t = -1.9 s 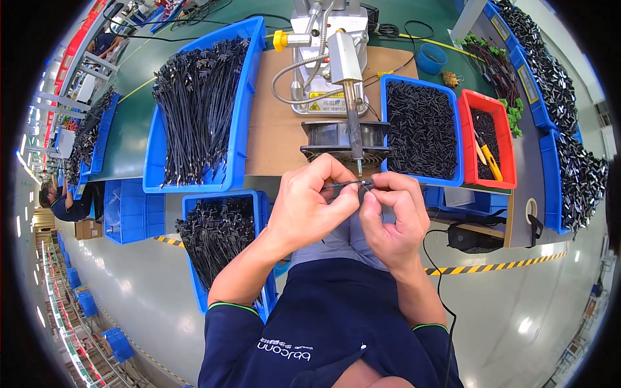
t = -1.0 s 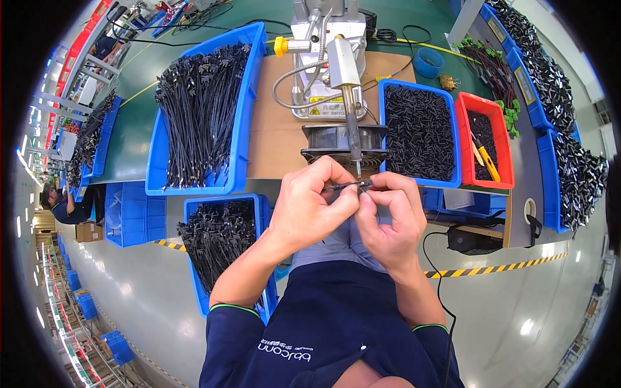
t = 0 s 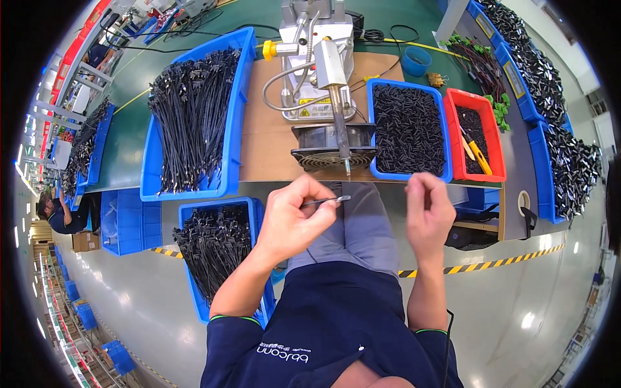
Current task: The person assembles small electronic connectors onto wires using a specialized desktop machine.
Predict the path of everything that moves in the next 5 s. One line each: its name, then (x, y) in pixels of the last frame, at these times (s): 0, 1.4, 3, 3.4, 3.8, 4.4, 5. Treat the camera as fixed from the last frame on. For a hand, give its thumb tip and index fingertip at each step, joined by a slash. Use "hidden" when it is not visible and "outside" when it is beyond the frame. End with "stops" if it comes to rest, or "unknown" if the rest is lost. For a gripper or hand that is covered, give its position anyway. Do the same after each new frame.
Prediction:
black cable with small connector: hidden hidden (341, 240) (336, 231) (337, 229) (334, 221) (342, 220)
left hand: (329, 206)/(325, 204) (199, 118)/(199, 117) (325, 253)/(332, 235) (353, 236)/(352, 233) (354, 233)/(351, 231) (349, 223)/(347, 218) (352, 224)/(347, 218)
right hand: (409, 183)/(412, 181) (422, 157)/(424, 151) (394, 220)/(394, 208) (382, 226)/(376, 214) (372, 227)/(369, 215) (365, 230)/(367, 214) (363, 225)/(367, 210)

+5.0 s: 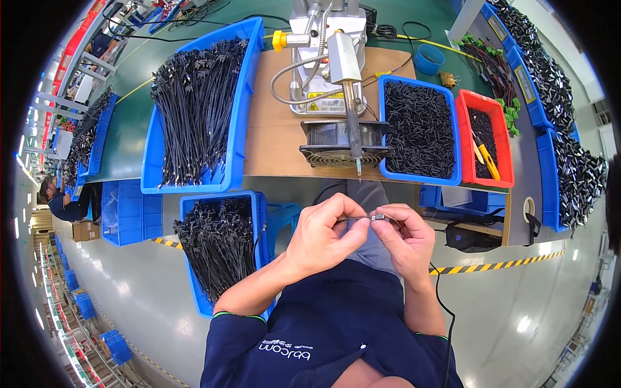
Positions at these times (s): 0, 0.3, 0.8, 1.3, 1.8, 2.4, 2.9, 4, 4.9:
black cable with small connector: (349, 219) (349, 219) (346, 207) (343, 201) (342, 187) (341, 185) (343, 184) (346, 213) (204, 264)
left hand: (360, 224)/(355, 218) (358, 223)/(355, 219) (351, 213)/(348, 209) (350, 206)/(344, 201) (345, 191)/(340, 188) (344, 189)/(338, 185) (345, 188)/(340, 185) (351, 218)/(347, 214) (201, 245)/(200, 247)
right hand: (371, 226)/(375, 210) (371, 226)/(374, 212) (374, 221)/(382, 221) (367, 213)/(375, 213) (366, 200)/(375, 200) (366, 197)/(374, 197) (364, 194)/(373, 194) (373, 222)/(378, 206) (417, 137)/(419, 135)

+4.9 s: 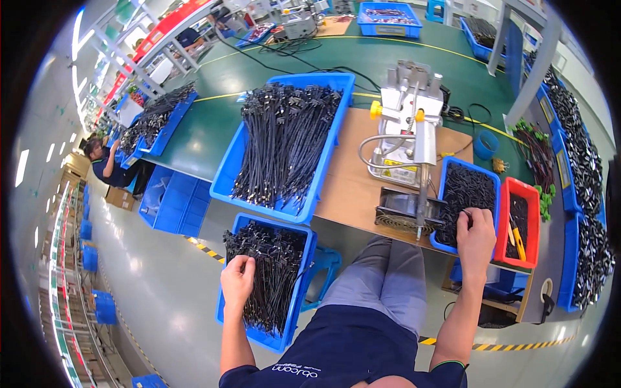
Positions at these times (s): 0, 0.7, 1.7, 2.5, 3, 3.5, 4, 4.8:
black cable with small connector: hidden hidden (290, 88) (385, 287) (387, 281) (386, 279) (390, 276) (394, 281)
left hand: (251, 259)/(248, 261) (294, 128)/(292, 127) (288, 60)/(283, 61) (387, 297)/(388, 293) (387, 288)/(388, 284) (384, 284)/(384, 281) (389, 281)/(387, 278) (395, 285)/(394, 283)
right hand: (465, 214)/(466, 212) (472, 236)/(473, 236) (442, 273)/(445, 268) (405, 286)/(405, 278) (400, 285)/(399, 279) (396, 282)/(396, 275) (403, 277)/(401, 269) (436, 278)/(435, 269)

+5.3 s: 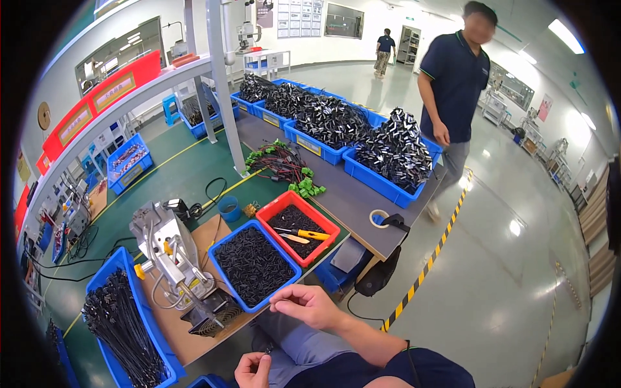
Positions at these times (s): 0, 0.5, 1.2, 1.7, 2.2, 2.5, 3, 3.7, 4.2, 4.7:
left hand: (264, 358)/(262, 357) (267, 354)/(265, 354) (269, 354)/(268, 353) (267, 354)/(266, 354) (269, 356)/(267, 354) (267, 357)/(265, 356) (267, 357)/(265, 357) (267, 356)/(266, 353) (282, 351)/(281, 348) (275, 350)/(275, 348)
right hand: (277, 303)/(269, 296) (281, 291)/(272, 285) (298, 278)/(290, 272) (282, 281)/(276, 274) (277, 328)/(271, 324) (273, 340)/(267, 336) (268, 347)/(261, 344) (274, 336)/(268, 332) (478, 361)/(587, 221) (290, 330)/(279, 318)

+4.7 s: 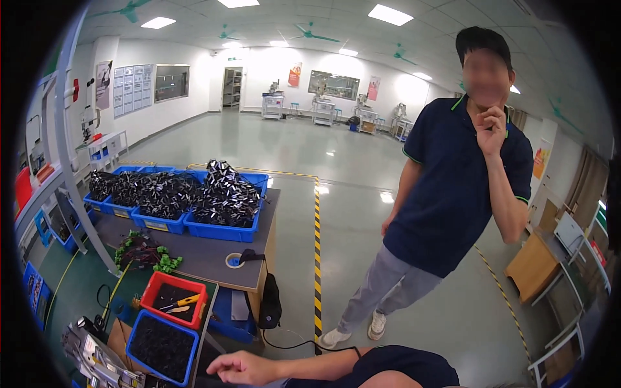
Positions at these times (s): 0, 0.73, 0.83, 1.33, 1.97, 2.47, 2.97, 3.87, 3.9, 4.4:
right hand: (219, 379)/(206, 374) outside outside outside outside outside outside (203, 355)/(201, 353) (197, 336)/(196, 334) (214, 378)/(202, 373)

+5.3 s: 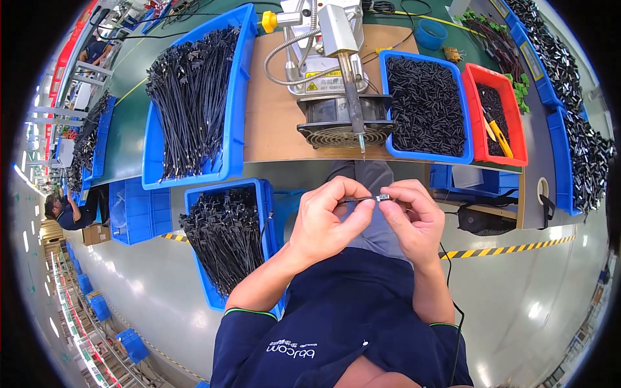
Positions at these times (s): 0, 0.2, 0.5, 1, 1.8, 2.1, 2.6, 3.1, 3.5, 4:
black cable with small connector: (357, 200) (357, 199) (354, 197) (347, 189) (346, 180) (347, 177) (347, 164) stops
left hand: (365, 205)/(360, 198) (367, 203)/(363, 200) (362, 199)/(359, 197) (351, 193)/(349, 190) unknown
right hand: (378, 206)/(380, 191) (379, 205)/(381, 191) (381, 205)/(384, 184) (382, 204)/(389, 199) (371, 188)/(380, 188) (371, 183)/(380, 184) (369, 173)/(380, 174) (367, 170)/(378, 172) (366, 172)/(377, 172) (365, 178)/(375, 176)

